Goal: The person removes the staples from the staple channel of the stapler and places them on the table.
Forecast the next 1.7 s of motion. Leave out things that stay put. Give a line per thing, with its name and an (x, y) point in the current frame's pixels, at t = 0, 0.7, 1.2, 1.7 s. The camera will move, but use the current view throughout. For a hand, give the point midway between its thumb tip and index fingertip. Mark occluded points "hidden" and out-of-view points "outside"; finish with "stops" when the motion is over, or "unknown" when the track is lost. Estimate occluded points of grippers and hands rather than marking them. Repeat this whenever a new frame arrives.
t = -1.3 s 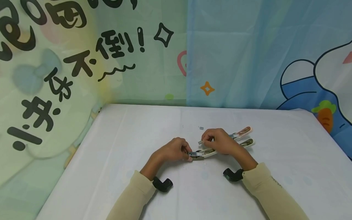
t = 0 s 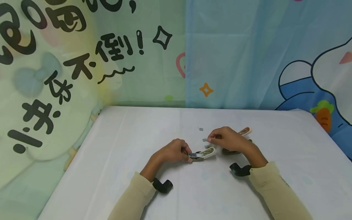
white and blue stapler: (202, 155) (208, 158) (227, 160) (241, 161)
left hand: (197, 157) (204, 160) (222, 163) (236, 162)
right hand: (214, 141) (220, 152) (241, 156) (255, 157)

